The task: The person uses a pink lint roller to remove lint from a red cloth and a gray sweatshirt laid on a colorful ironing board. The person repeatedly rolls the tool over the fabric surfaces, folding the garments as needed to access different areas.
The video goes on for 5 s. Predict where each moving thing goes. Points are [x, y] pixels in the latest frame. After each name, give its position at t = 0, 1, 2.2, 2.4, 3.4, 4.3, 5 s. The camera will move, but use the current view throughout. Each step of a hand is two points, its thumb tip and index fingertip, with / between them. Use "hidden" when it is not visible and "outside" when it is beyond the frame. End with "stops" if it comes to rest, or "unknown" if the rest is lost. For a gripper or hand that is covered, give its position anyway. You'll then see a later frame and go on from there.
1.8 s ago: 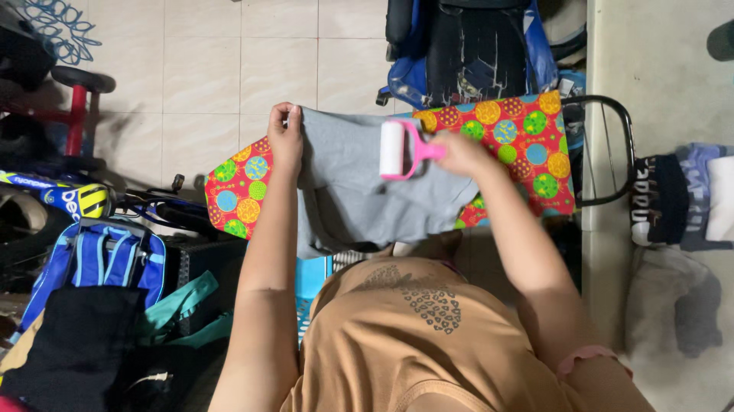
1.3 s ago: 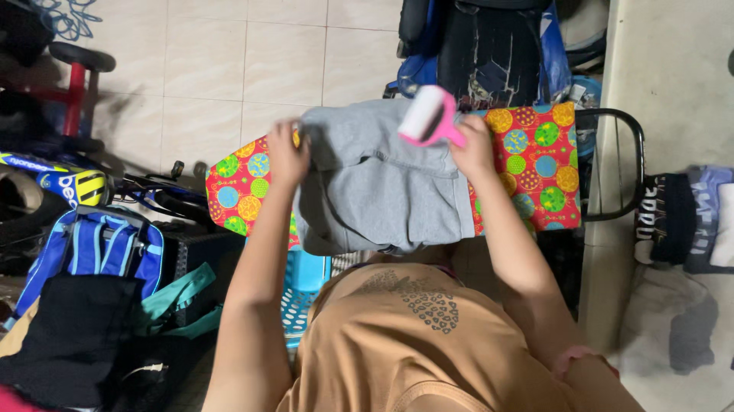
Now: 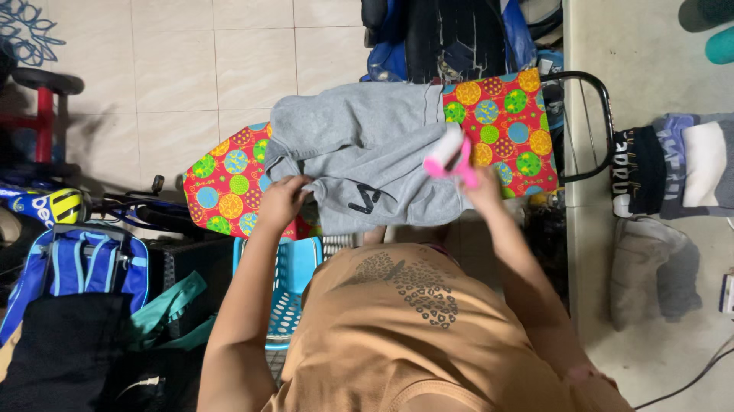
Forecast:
pink lint roller: [451, 154] [458, 119] [446, 117] [463, 95] [441, 164] [350, 166] [502, 159]
gray sweatshirt: [367, 154] [359, 154] [376, 154] [374, 155] [369, 151] [379, 136] [374, 148]
left hand: [308, 194]/[307, 182] [301, 175]/[287, 168] [321, 181]/[325, 183] [310, 157]/[303, 156] [311, 163]/[301, 163] stops
right hand: [461, 185]/[463, 177] [454, 152]/[462, 145] [460, 139]/[464, 130] [471, 123]/[477, 114] [449, 169]/[469, 172] [358, 170]/[377, 165] [508, 160]/[531, 164]

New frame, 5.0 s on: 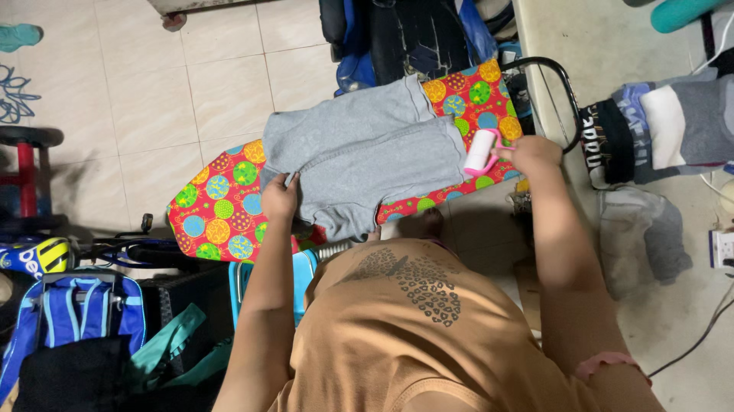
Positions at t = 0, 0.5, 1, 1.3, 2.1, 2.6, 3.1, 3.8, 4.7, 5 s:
pink lint roller: [485, 152] [396, 192] [394, 189] [422, 155] [435, 152] [399, 164] [449, 149] [388, 174] [432, 150] [480, 131]
gray sweatshirt: [358, 154] [367, 144] [344, 141] [342, 155] [347, 150] [348, 149] [348, 151] [354, 147] [362, 150] [393, 213]
left hand: [297, 175]/[289, 176] [343, 161]/[330, 175] [267, 122]/[293, 121] [263, 183]/[266, 187] [317, 209]/[316, 189] [318, 206]/[317, 188] [318, 208]/[317, 189] [286, 188]/[277, 151] [351, 229]/[351, 215] [357, 236]/[374, 216]
right hand: [491, 153]/[514, 154] [409, 212]/[408, 203] [393, 221]/[398, 219] [446, 167]/[448, 160] [438, 160]/[457, 151] [408, 174]/[426, 167] [453, 155]/[473, 148] [411, 183]/[409, 171] [452, 175]/[448, 160] [478, 169]/[482, 148]

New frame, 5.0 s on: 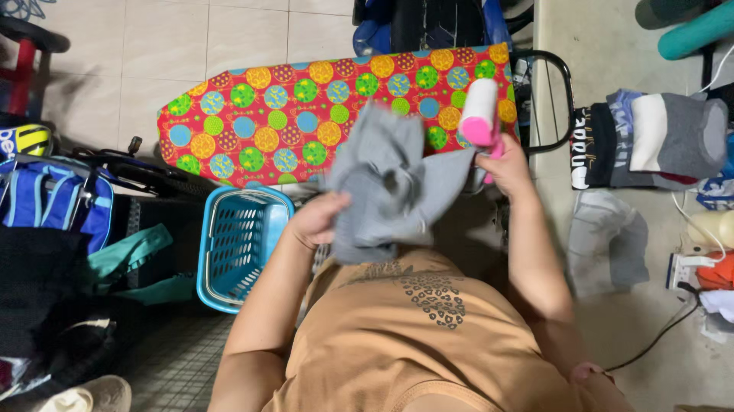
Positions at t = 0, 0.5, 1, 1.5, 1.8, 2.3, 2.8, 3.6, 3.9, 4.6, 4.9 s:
pink lint roller: [482, 120] [450, 117] [457, 79] [461, 83] [450, 76] [477, 71] [478, 73] [512, 60] [470, 64] [349, 113] [436, 104]
gray sweatshirt: [384, 183] [333, 184] [311, 146] [311, 138] [312, 141] [312, 137] [318, 134] [320, 138] [319, 138] [312, 148] [318, 144]
left hand: [345, 194]/[365, 180] [283, 179]/[283, 147] [245, 112]/[245, 85] [268, 116]/[231, 85] [290, 117]/[287, 101] [283, 112]/[281, 98] [286, 94]/[281, 86] [283, 110]/[283, 112] [286, 98]/[282, 100] [280, 115]/[273, 117] [283, 115]/[276, 114]
right hand: [473, 158]/[481, 138] [466, 146]/[473, 129] [476, 107]/[482, 91] [464, 111]/[470, 102] [443, 98]/[449, 98] [467, 112]/[463, 88] [463, 107]/[467, 101] [490, 97]/[497, 89] [467, 95]/[469, 91] [357, 105]/[371, 119] [448, 100]/[458, 106]

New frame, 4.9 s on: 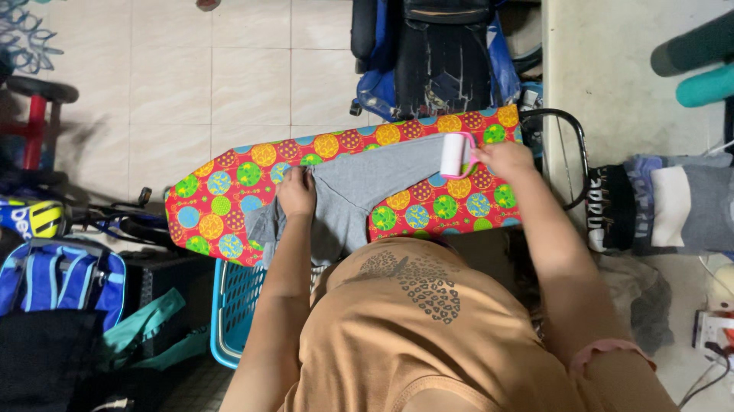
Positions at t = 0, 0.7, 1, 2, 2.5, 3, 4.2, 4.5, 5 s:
pink lint roller: [460, 156] [359, 167] [409, 160] [395, 163] [440, 174] [366, 221] [430, 178] [423, 182] [435, 179]
gray sweatshirt: [343, 198] [339, 202] [341, 198] [343, 197] [350, 194] [345, 186] [361, 179] [360, 177] [361, 173]
left hand: [309, 172]/[302, 171] [310, 169]/[304, 169] [309, 171]/[303, 170] [314, 169]/[306, 168] [337, 166]/[322, 153] [358, 144]/[350, 137] [302, 172]/[266, 173] [302, 189]/[298, 179] [268, 218]/[252, 204]
right hand: [473, 153]/[482, 157] [373, 163]/[388, 166] [419, 160]/[428, 156] [406, 163]/[420, 165] [438, 199]/[444, 195] [374, 244]/[373, 237] [436, 198]/[444, 188] [438, 200]/[439, 190] [446, 198]/[454, 185]

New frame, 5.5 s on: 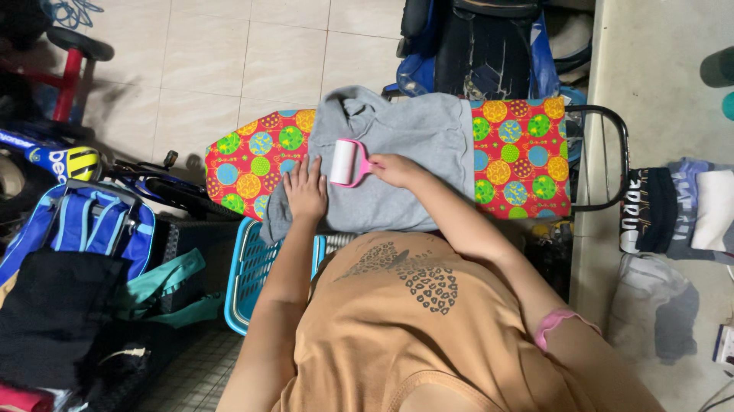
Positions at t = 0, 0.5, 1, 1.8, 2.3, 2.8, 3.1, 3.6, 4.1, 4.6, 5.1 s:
pink lint roller: [351, 162] [479, 174] [383, 151] [440, 155] [368, 176] [491, 186] [406, 156] [398, 158] [491, 157] [461, 131] [454, 93]
gray sweatshirt: [388, 160] [390, 166] [386, 171] [381, 165] [380, 162] [384, 168] [378, 170] [377, 174] [385, 165] stops
left hand: [324, 179]/[317, 157] [325, 180]/[319, 159] [325, 178]/[318, 158] [316, 176]/[310, 155] [317, 179]/[311, 158] [316, 180]/[310, 159] [316, 180]/[309, 159] [317, 181]/[308, 159] [317, 173]/[313, 158] [314, 147]/[308, 136] [308, 108]/[304, 99]
right hand: [370, 169]/[372, 165] [500, 177]/[501, 177] [399, 154]/[404, 149] [455, 158]/[462, 163] [382, 179]/[391, 174] [500, 188]/[517, 185] [423, 165]/[430, 161] [412, 160]/[421, 152] [478, 177]/[490, 166] [458, 152]/[470, 149] [458, 115]/[468, 110]

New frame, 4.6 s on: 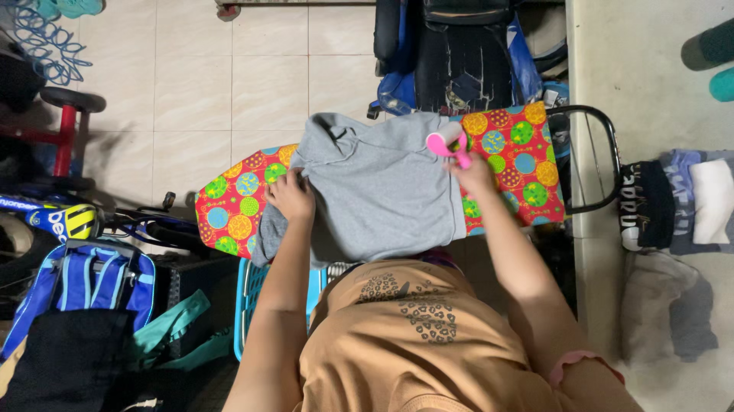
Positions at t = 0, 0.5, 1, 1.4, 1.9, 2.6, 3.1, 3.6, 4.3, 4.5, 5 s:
pink lint roller: [448, 143] [436, 107] [388, 161] [323, 172] [369, 180] [424, 184] [464, 170] [419, 125] [439, 163] [435, 125] [411, 198]
left hand: [306, 180]/[298, 171] [294, 144]/[290, 137] [293, 193]/[259, 191] [279, 194]/[262, 181] [313, 197]/[296, 180] [313, 196]/[295, 177] [313, 196]/[295, 178] [311, 198]/[293, 180] [312, 196]/[294, 178] [311, 198]/[293, 179] [313, 203]/[302, 185]
right hand: [448, 164]/[460, 159] [443, 128]/[452, 121] [408, 170]/[409, 163] [335, 178]/[341, 173] [382, 185]/[383, 178] [436, 193]/[438, 191] [472, 181]/[476, 190] [421, 135]/[427, 137] [442, 172]/[439, 176] [436, 133]/[434, 133] [437, 200]/[429, 201]

